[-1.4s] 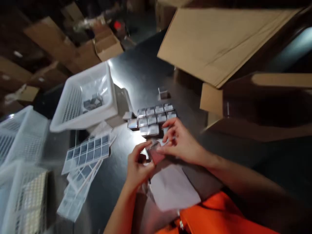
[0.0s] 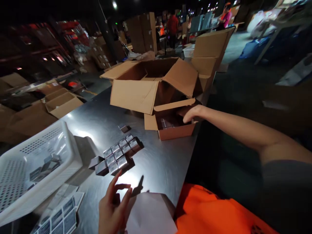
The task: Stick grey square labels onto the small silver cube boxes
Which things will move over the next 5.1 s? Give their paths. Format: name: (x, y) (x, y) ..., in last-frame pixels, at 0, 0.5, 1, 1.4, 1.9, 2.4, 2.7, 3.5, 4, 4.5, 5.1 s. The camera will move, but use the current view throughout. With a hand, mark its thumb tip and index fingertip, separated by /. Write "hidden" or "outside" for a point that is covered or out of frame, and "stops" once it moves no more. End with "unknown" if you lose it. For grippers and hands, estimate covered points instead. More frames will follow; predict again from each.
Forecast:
small silver cube box: (122, 162) (122, 162) (122, 162) (122, 162) (122, 162) (127, 169) (117, 174) (125, 177) (125, 177) (110, 179) (105, 181)
white label backing sheet: (149, 213) (149, 213) (119, 200) (124, 200) (125, 199) (139, 210) (139, 210) (139, 210) (139, 210) (136, 206) (130, 195)
grey square label: hidden hidden hidden hidden (110, 194) (112, 152) (110, 183) (119, 178) (119, 178) (107, 178) hidden
left hand: (131, 186)/(118, 172) (121, 182)/(115, 173) (90, 193)/(92, 185) (94, 188)/(99, 184) (99, 187)/(101, 187) (118, 180)/(119, 182) (124, 183)/(118, 173) (124, 183)/(115, 174) (124, 184)/(115, 174) (112, 184)/(98, 181) (110, 183)/(95, 183)
right hand: (184, 117)/(182, 118) (165, 134)/(160, 131) (113, 209)/(105, 189) (118, 192)/(113, 184) (116, 190)/(112, 190) (128, 167)/(112, 156) (123, 185)/(107, 182) (116, 176)/(120, 156) (117, 176)/(121, 157) (125, 208)/(118, 190) (123, 216)/(123, 219)

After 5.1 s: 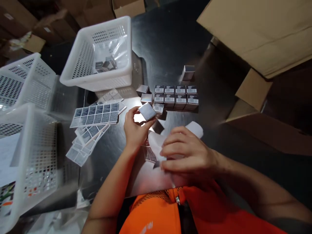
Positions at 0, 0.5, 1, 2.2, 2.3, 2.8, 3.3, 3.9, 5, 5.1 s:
small silver cube box: (147, 112) (166, 126) (168, 127) (226, 138) (296, 126) outside hidden hidden hidden hidden
small silver cube box: (158, 109) (158, 109) (158, 109) (158, 109) (158, 109) (158, 109) (158, 109) (158, 109) (157, 111) (158, 116)
white label backing sheet: (168, 144) (183, 173) (183, 173) (183, 173) (183, 173) (183, 173) (183, 173) (169, 138) (166, 164) (166, 167)
grey square label: (157, 164) (173, 126) (173, 128) hidden hidden hidden hidden hidden hidden hidden
left hand: (153, 119)/(141, 108) (167, 135)/(161, 117) (167, 137)/(163, 117) (171, 145)/(162, 118) (173, 144)/(163, 119) (180, 142)/(172, 126) (167, 124)/(161, 116) (135, 111)/(141, 115) (141, 116)/(147, 129) (148, 118)/(147, 123)
right hand: (167, 164)/(166, 166) (177, 123)/(180, 102) (177, 126)/(183, 105) (240, 143)/(226, 119) outside/(307, 108) outside outside (155, 130)/(155, 120) (160, 115)/(152, 104) (161, 118)/(155, 106)

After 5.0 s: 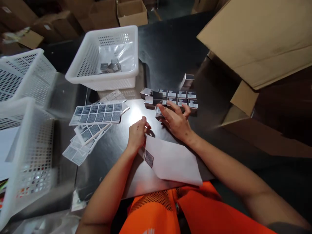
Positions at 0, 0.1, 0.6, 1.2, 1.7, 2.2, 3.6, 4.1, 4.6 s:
small silver cube box: (160, 113) (160, 118) (162, 127) (169, 134) (169, 135) (146, 118) (164, 134) stops
white label backing sheet: (171, 161) (171, 164) (171, 164) (171, 164) (171, 164) (165, 147) (177, 171) stops
grey square label: (158, 98) (160, 99) (183, 124) (172, 133) (172, 133) (148, 117) hidden hidden hidden
left hand: (146, 116)/(150, 130) (152, 119)/(150, 124) (160, 134)/(158, 119) (162, 138)/(164, 124) (163, 138)/(165, 125) (148, 127)/(140, 115) (168, 140)/(160, 124) (169, 143)/(162, 124) (169, 142)/(161, 124)
right hand: (163, 116)/(157, 105) (164, 120)/(161, 107) (183, 130)/(190, 122) (176, 134)/(179, 111) (176, 133)/(180, 113) (159, 157)/(164, 142) (176, 129)/(182, 115) stops

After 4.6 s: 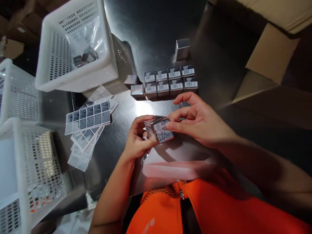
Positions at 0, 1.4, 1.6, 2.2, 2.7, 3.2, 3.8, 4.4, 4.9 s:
small silver cube box: (158, 130) (167, 158) (164, 149) outside outside hidden hidden hidden hidden
white label backing sheet: (176, 162) (176, 162) (176, 162) (176, 162) (176, 162) (174, 135) (174, 124) (179, 117) (174, 143)
grey square label: hidden hidden hidden hidden hidden hidden hidden (147, 131) (208, 23)
left hand: (163, 139)/(151, 119) (153, 143)/(156, 147) (158, 144)/(158, 129) (166, 148)/(154, 123) (170, 141)/(164, 127) (125, 121)/(124, 116) (143, 125)/(141, 121) (140, 123)/(143, 117) unknown
right hand: (166, 126)/(174, 105) (179, 176)/(154, 143) (169, 164)/(152, 134) outside (300, 73)/(297, 52) (144, 158)/(133, 129) (147, 123)/(144, 113) (150, 128)/(147, 127) (190, 88)/(201, 41)

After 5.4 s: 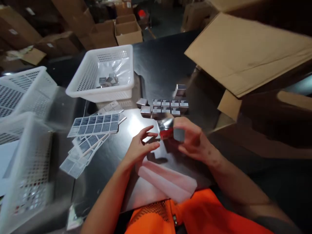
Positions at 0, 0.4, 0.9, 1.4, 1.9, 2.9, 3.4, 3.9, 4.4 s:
small silver cube box: (166, 128) (156, 138) (161, 142) (161, 143) (161, 143) (130, 124) (135, 125) (138, 128) (141, 126)
white label backing sheet: (167, 181) (167, 181) (167, 181) (167, 181) (167, 181) (152, 153) (166, 135) (169, 138) (166, 145)
grey square label: (166, 122) (171, 129) (162, 141) (162, 142) (162, 142) (131, 122) hidden hidden hidden
grey square label: hidden hidden hidden hidden hidden hidden hidden (145, 151) (143, 167)
left hand: (160, 143)/(155, 130) (161, 145)/(156, 128) (160, 149)/(160, 132) (160, 149)/(160, 132) (158, 150)/(160, 133) (139, 126)/(126, 123) (143, 126)/(134, 125) (143, 124)/(137, 130) (150, 128)/(141, 125)
right hand: (172, 133)/(173, 124) (175, 133)/(181, 130) (165, 140)/(170, 125) (164, 140)/(171, 125) (164, 140)/(171, 126) (154, 148)/(150, 144) (153, 150)/(147, 149) (150, 150)/(146, 149) (153, 158)/(151, 161)

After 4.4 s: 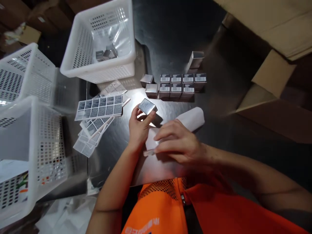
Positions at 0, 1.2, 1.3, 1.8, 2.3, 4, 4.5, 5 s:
small silver cube box: (147, 108) (167, 123) (167, 123) (165, 124) (168, 131) hidden hidden hidden
white label backing sheet: (175, 129) (185, 165) (185, 165) (185, 165) (185, 165) hidden (70, 219) hidden
grey square label: (149, 153) (174, 123) (174, 123) (170, 125) hidden hidden hidden hidden
left hand: (157, 110)/(147, 107) (173, 135)/(163, 114) (172, 135)/(163, 114) (171, 134)/(166, 111) (164, 125)/(169, 119) unknown
right hand: (161, 143)/(158, 147) (176, 120)/(182, 100) (175, 120)/(182, 101) (171, 122)/(164, 108) (166, 135)/(157, 111) (178, 107)/(176, 89) (117, 120)/(119, 115) (119, 119)/(124, 114)

